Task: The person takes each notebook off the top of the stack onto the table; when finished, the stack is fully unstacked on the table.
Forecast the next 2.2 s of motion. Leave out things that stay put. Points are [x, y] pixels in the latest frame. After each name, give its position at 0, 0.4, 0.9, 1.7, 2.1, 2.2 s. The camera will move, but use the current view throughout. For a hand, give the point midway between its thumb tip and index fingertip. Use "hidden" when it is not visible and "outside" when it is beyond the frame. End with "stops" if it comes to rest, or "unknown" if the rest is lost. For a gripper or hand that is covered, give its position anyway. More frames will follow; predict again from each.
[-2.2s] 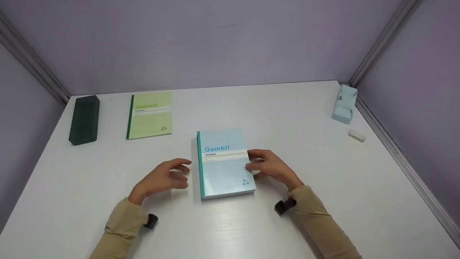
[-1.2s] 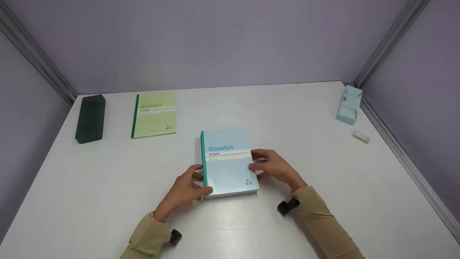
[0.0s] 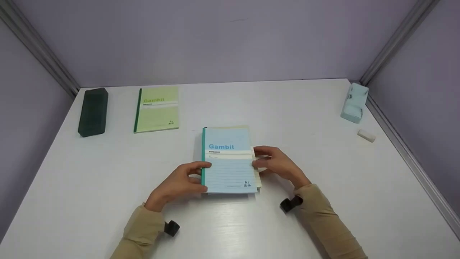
blue Gambit notebook: [228, 160] [228, 158] [223, 146] [210, 111] [206, 102] [206, 102]
left hand: [211, 177] [210, 175] [206, 164] [197, 131] [195, 118] [195, 118]

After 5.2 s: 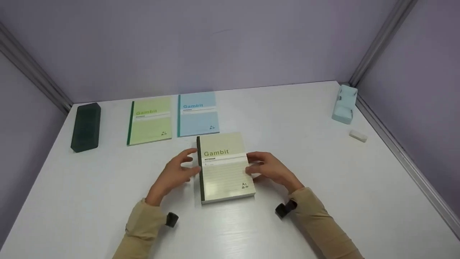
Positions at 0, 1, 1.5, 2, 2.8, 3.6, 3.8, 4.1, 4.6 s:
beige Gambit notebook: [224, 165] [226, 165] [228, 163] [229, 162] [231, 163] [230, 159] stops

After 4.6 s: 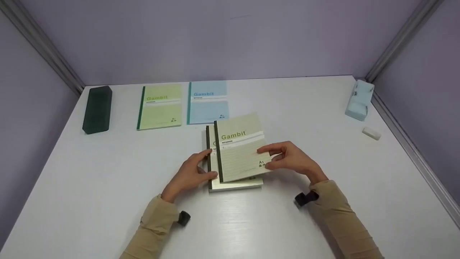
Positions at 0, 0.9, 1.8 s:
beige Gambit notebook: [241, 147] [261, 114] [270, 91]
right hand: [262, 158] [276, 126] [285, 100]

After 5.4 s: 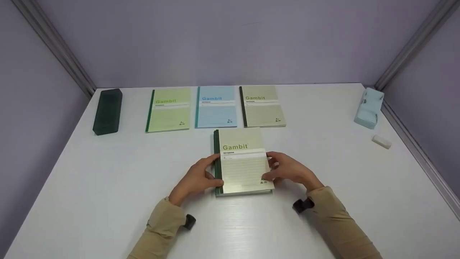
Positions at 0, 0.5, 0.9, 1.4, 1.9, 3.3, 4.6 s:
beige Gambit notebook: [245, 159] [246, 159] [247, 158] [248, 161] [249, 161] [277, 121] [313, 114]
right hand: [263, 166] [264, 163] [268, 165] [268, 179] [269, 178] [290, 136] [325, 121]

